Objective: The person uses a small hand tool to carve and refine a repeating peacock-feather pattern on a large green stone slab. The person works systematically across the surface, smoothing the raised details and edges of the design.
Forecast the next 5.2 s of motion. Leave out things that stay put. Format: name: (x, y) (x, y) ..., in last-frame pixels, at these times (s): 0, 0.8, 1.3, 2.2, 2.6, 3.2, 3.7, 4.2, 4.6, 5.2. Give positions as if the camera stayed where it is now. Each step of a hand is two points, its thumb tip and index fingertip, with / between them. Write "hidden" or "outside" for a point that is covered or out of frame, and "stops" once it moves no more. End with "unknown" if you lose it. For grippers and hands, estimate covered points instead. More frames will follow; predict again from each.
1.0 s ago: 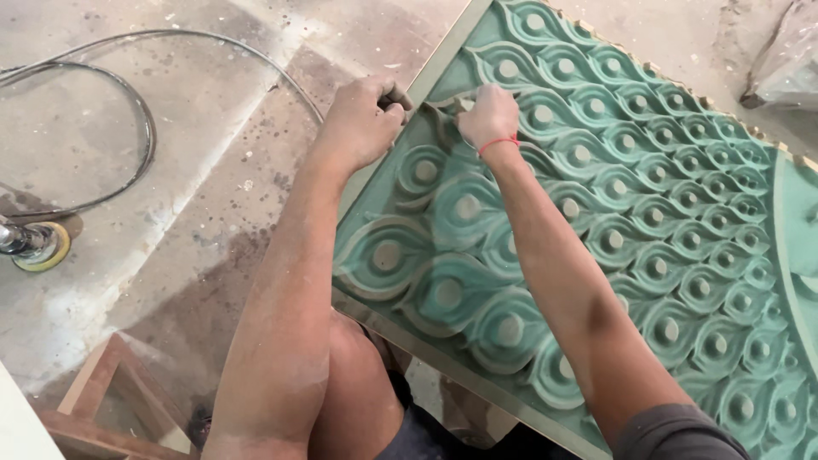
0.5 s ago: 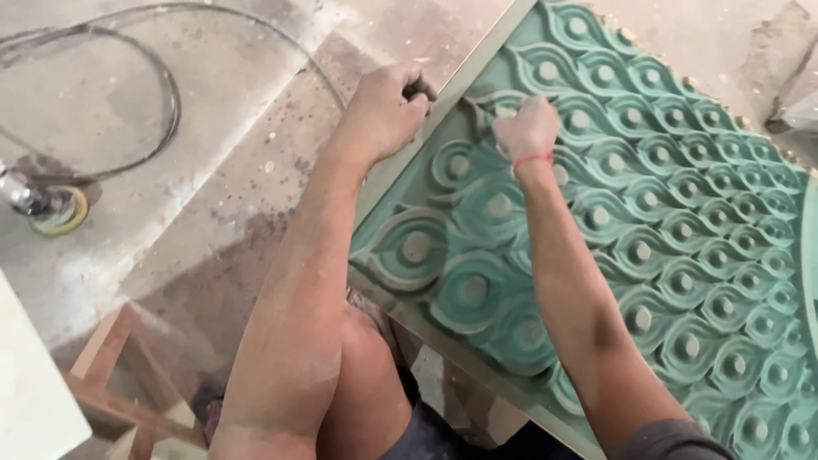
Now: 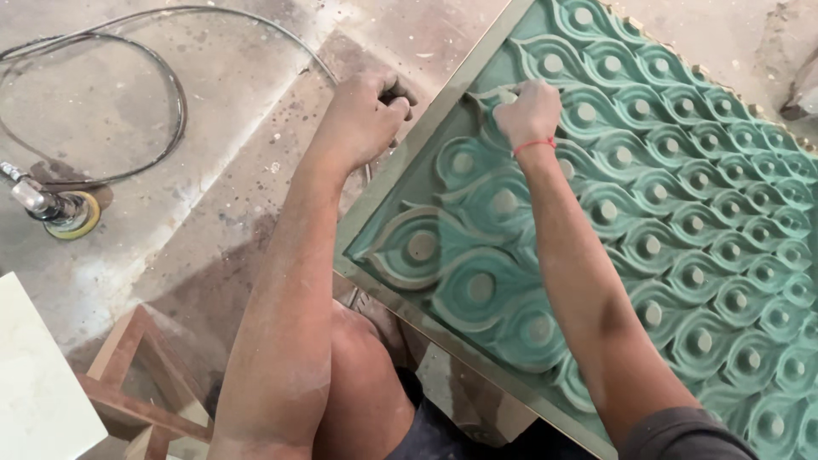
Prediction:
small pale green sanding strip: (506, 98) (532, 91) (498, 111) (547, 111) (495, 108) (525, 97) (534, 91) (505, 98) (498, 104) (505, 99)
left hand: (401, 102)/(411, 103) (428, 92)/(429, 94) (421, 97)/(421, 101) (401, 98)/(397, 97) (418, 95)/(420, 98) (428, 94)/(429, 95) (407, 89)/(403, 90) (415, 86)/(417, 89) (381, 84)/(379, 95) (381, 81)/(382, 91)
right hand: (511, 108)/(516, 95) (537, 92)/(528, 83) (513, 107)/(506, 101) (539, 116)/(545, 103) (518, 109)/(500, 98) (526, 107)/(527, 88) (526, 96)/(532, 79) (513, 100)/(503, 87) stops

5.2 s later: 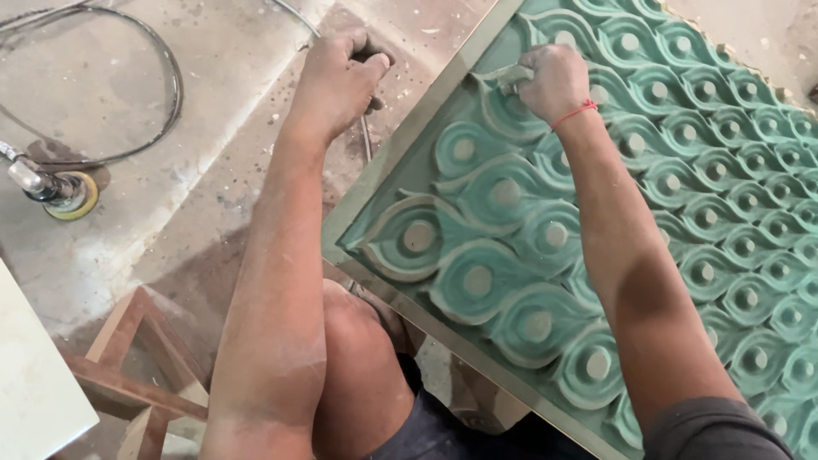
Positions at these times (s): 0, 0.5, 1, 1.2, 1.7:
small pale green sanding strip: (516, 77) (630, 210) (618, 312) (593, 306) (578, 306)
left hand: (385, 56)/(385, 67) (398, 54)/(396, 63) (301, 93)/(306, 91) (307, 137)/(282, 117) (325, 164)/(303, 143)
right hand: (520, 78)/(515, 64) (618, 212)/(607, 202) (603, 313)/(605, 301) (578, 303)/(581, 292) (564, 299)/(571, 293)

